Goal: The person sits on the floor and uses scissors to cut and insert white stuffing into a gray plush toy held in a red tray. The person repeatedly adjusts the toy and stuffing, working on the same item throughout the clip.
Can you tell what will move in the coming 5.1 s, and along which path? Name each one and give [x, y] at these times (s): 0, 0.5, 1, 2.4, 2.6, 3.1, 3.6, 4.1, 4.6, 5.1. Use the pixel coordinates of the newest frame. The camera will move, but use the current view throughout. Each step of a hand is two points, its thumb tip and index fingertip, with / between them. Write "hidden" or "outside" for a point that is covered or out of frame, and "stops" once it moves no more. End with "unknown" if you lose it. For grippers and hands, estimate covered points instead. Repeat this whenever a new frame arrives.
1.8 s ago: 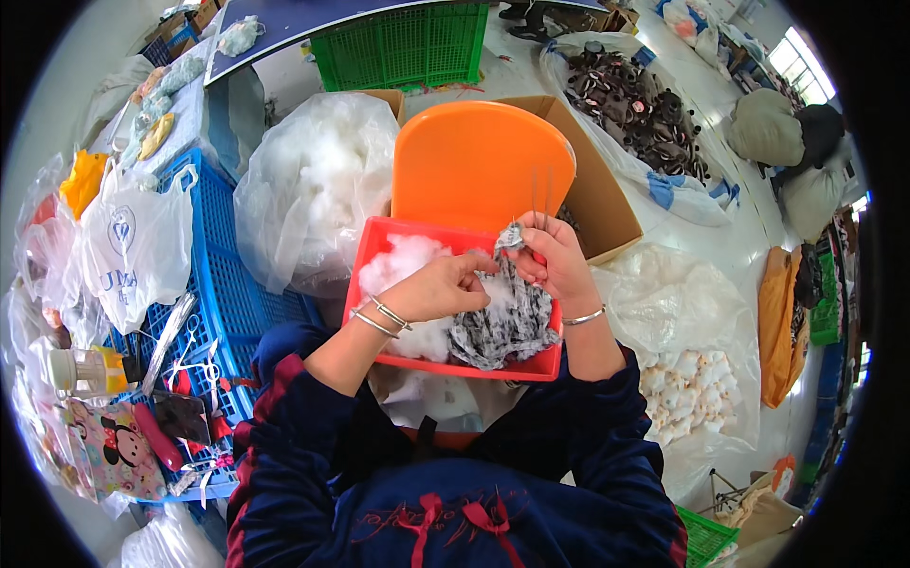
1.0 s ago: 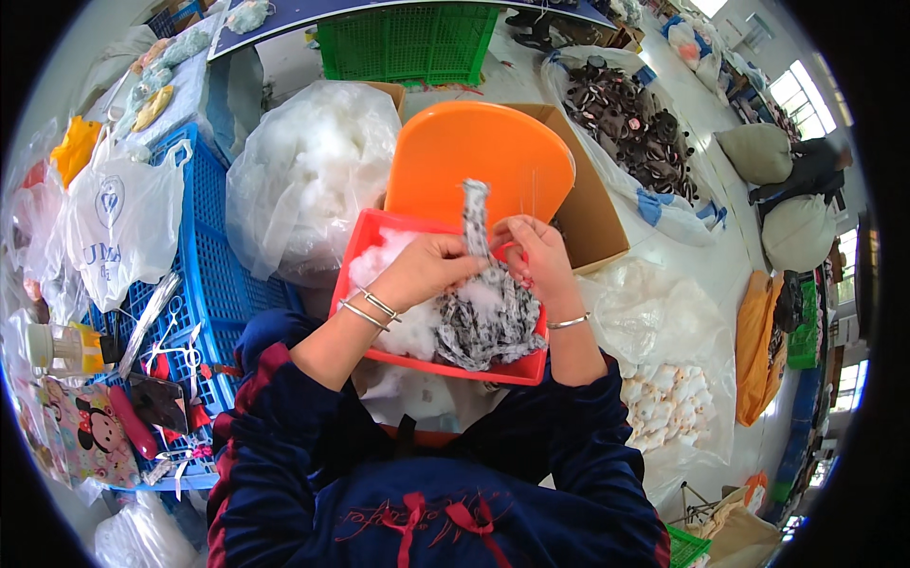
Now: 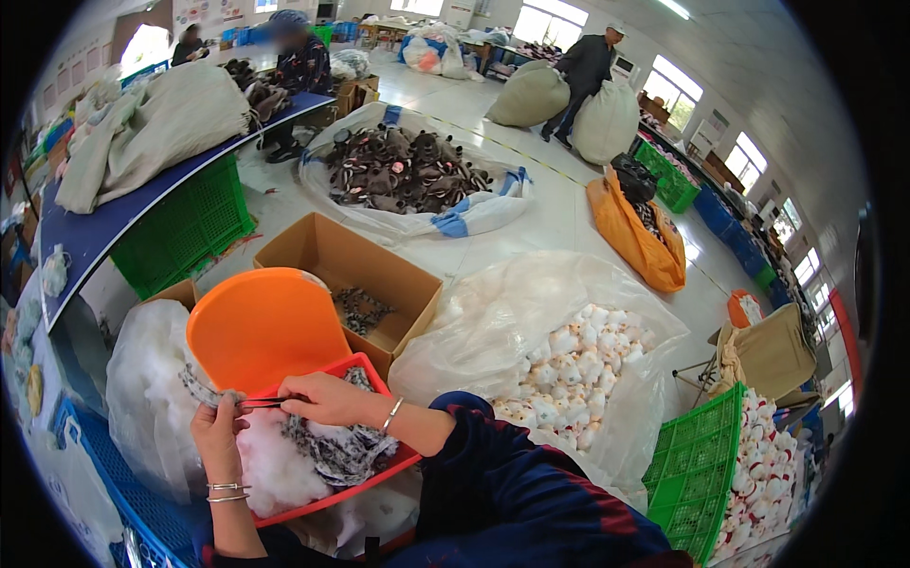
metal tweezers: [264, 402] [261, 401] [272, 400] [285, 394] [285, 393] [287, 398] [285, 393] [289, 399] [277, 394] [272, 402]
gray striped plush tail: [202, 389] [200, 391] [212, 390] [223, 383] [219, 378] [232, 391] [221, 384] [236, 392] [228, 379] [218, 372]
left hand: [227, 394]/[233, 395] [227, 396]/[232, 398] [235, 394]/[243, 391] [245, 396]/[253, 391] [245, 401]/[252, 397] [253, 400]/[255, 418] [245, 399]/[252, 412] [255, 403]/[258, 418] [244, 391]/[261, 393] [250, 389]/[268, 395]
right hand: [289, 408]/[289, 402] [287, 406]/[284, 400] [294, 401]/[299, 399] [304, 398]/[311, 398] [306, 396]/[313, 396] [308, 400]/[316, 398] [303, 398]/[311, 397] [306, 402]/[313, 401] [289, 402]/[296, 402] [281, 406]/[288, 412]

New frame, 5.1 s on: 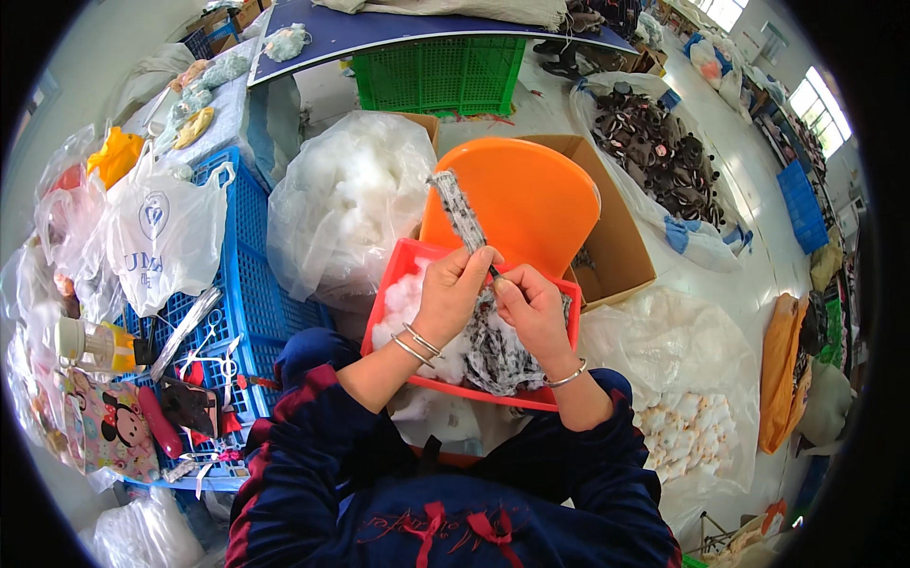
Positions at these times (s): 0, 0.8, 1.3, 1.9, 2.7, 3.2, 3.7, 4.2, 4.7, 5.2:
metal tweezers: [493, 273] [506, 310] [536, 253] [523, 269] [523, 280] [513, 277] hidden hidden hidden [551, 250]
gray striped plush tail: [461, 212] [439, 214] [489, 263] [456, 231] [459, 229] [463, 228] [471, 247] [488, 260] [479, 258] [500, 276]
tuft of white stuffing: hidden [502, 319] [524, 277] [501, 267] [495, 281] [501, 270] [504, 271] [508, 275] [496, 280] hidden
left hand: [484, 248]/[493, 264] [467, 232]/[468, 242] [511, 293]/[517, 299] [486, 255]/[485, 269] [485, 252]/[468, 281] [484, 246]/[476, 274] [480, 245]/[472, 269] [484, 248]/[487, 259] [489, 254]/[492, 267] [507, 279]/[510, 300]
right hand: [500, 282]/[500, 292] [512, 320]/[519, 308] [528, 285]/[529, 280] [544, 285]/[547, 282] [536, 290]/[541, 292] [516, 285]/[520, 287] [512, 286]/[516, 287] [517, 286]/[517, 288] [504, 287]/[500, 285] [531, 276]/[527, 275]

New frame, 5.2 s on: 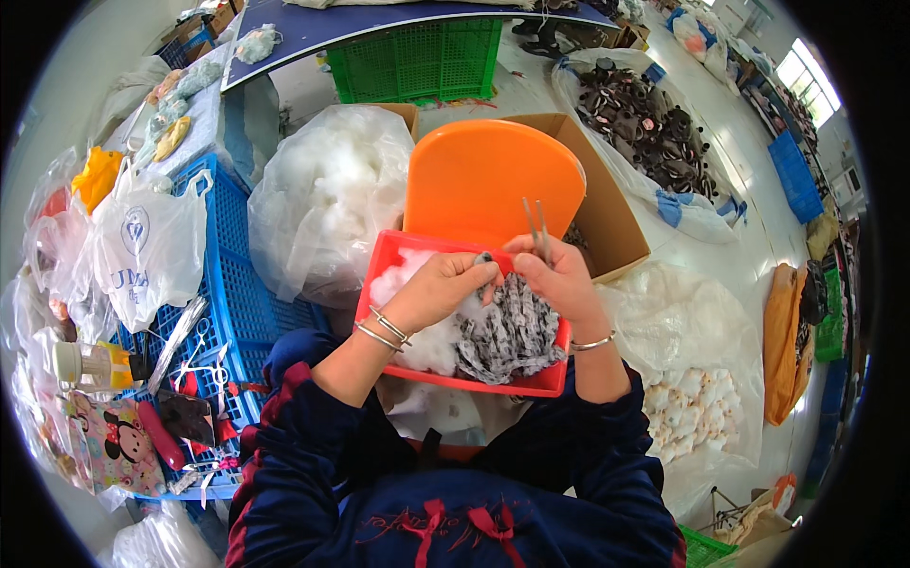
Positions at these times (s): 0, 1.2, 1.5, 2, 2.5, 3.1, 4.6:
metal tweezers: [537, 233] [587, 209] [578, 214] [676, 224] [518, 259] [518, 263] [517, 237]
gray striped plush tail: [485, 263] [530, 256] [522, 265] [607, 218] hidden hidden hidden
left hand: [492, 265]/[498, 287] [492, 288]/[482, 317] [498, 277]/[502, 284] [472, 259]/[470, 263] [459, 242]/[464, 249] [474, 274]/[482, 265] [492, 278]/[495, 282]
right hand: [518, 261]/[513, 261] [563, 231]/[561, 239] [555, 235]/[553, 242] [650, 215]/[644, 218] [521, 276]/[527, 275] [515, 292]/[518, 298] [514, 263]/[514, 269]

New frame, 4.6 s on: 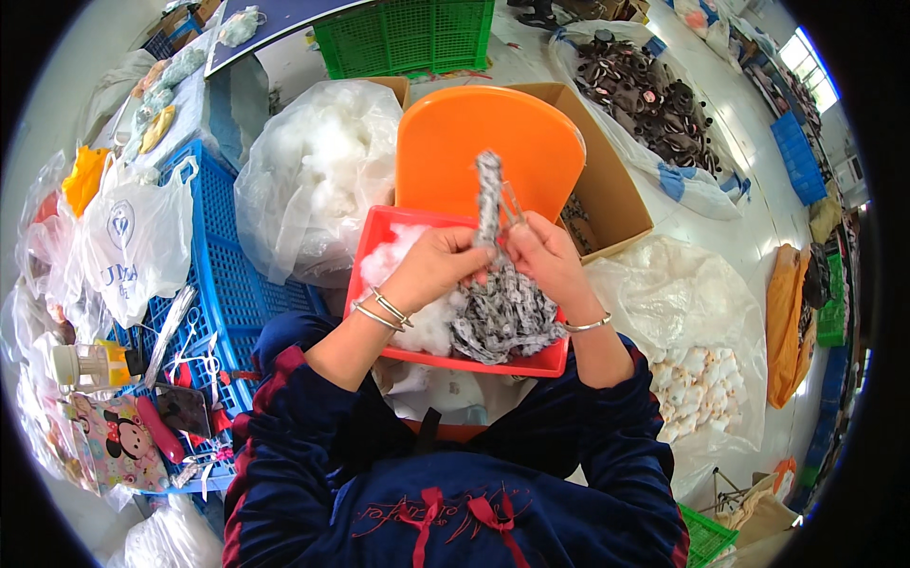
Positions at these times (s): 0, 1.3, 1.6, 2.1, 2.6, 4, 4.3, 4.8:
metal tweezers: [512, 209] [492, 232] [492, 236] [483, 238] [482, 229] [485, 235] stops
gray striped plush tail: [489, 202] [436, 167] [440, 202] [454, 194] [424, 167] [428, 169] [425, 173] [435, 195]
left hand: [487, 253]/[490, 257] [450, 214]/[455, 221] [455, 218]/[457, 230] [465, 214]/[473, 222] [439, 210]/[445, 219] [441, 220]/[442, 228] [445, 221]/[439, 235] [457, 223]/[448, 243]
right hand: [509, 236]/[509, 244] [516, 248]/[522, 248] [513, 253]/[518, 252] [491, 250]/[495, 250] [501, 248]/[508, 246] [507, 252]/[514, 251] stops

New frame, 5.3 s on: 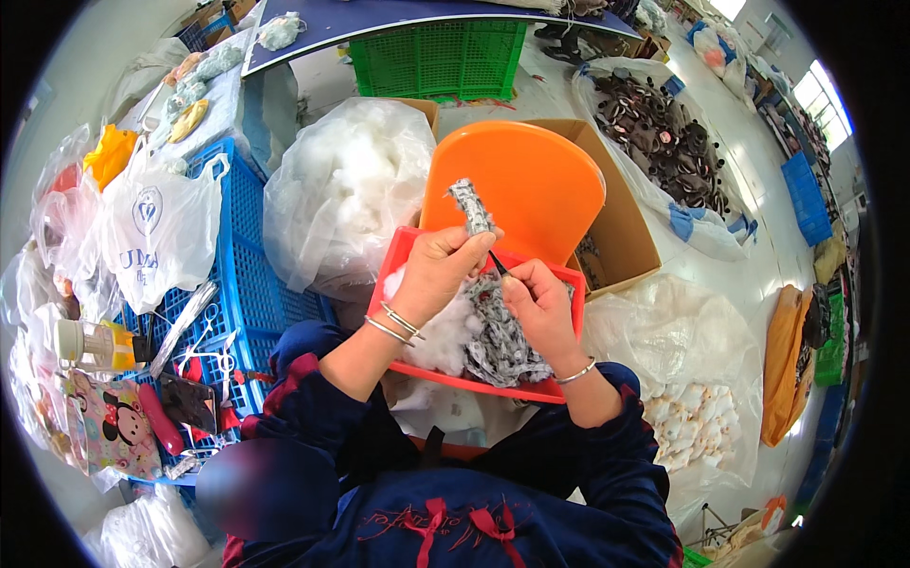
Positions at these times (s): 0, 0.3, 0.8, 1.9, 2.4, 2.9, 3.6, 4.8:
metal tweezers: [498, 264] [492, 256] [493, 258] [518, 231] [437, 301] [528, 244] [535, 239] [512, 264]
gray striped plush tail: [472, 209] [470, 213] [441, 190] [408, 180] [401, 170] [428, 184] [458, 208] [453, 201]
left hand: [488, 239]/[494, 247] [473, 223]/[489, 237] [485, 235]/[497, 247] [435, 202]/[428, 228] [429, 191]/[422, 216] [446, 214]/[442, 236] [476, 235]/[481, 249] [475, 231]/[458, 261]
right hand: [508, 281]/[508, 284] [501, 276]/[501, 281] [499, 271]/[499, 278] [529, 256]/[526, 258] [441, 318]/[442, 286] [508, 272]/[502, 269] [540, 261]/[536, 249] [520, 275]/[528, 276]

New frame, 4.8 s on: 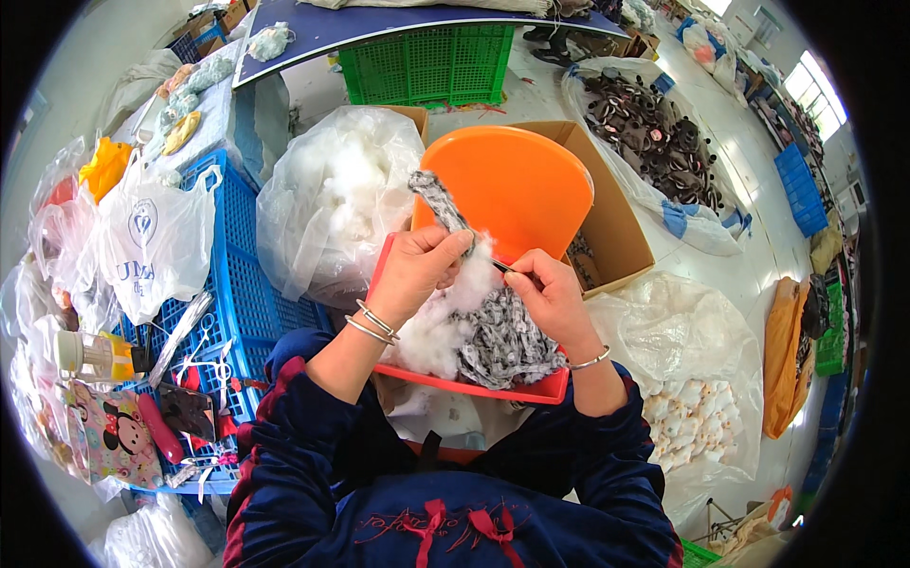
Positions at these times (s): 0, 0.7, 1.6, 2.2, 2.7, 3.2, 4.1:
metal tweezers: [502, 267] [504, 268] [502, 262] hidden hidden hidden [485, 281]
gray striped plush tail: [441, 206] [450, 216] [427, 205] [451, 226] [462, 243] [474, 252] [423, 204]
tuft of white stuffing: [475, 270] [487, 278] [478, 256] [488, 269] [491, 272] [493, 271] [459, 235]
left hand: [464, 236]/[448, 266] [480, 249]/[467, 278] [458, 230]/[445, 256] [471, 244]/[465, 270] [476, 247]/[471, 263] [462, 235]/[465, 246] [437, 214]/[451, 216]

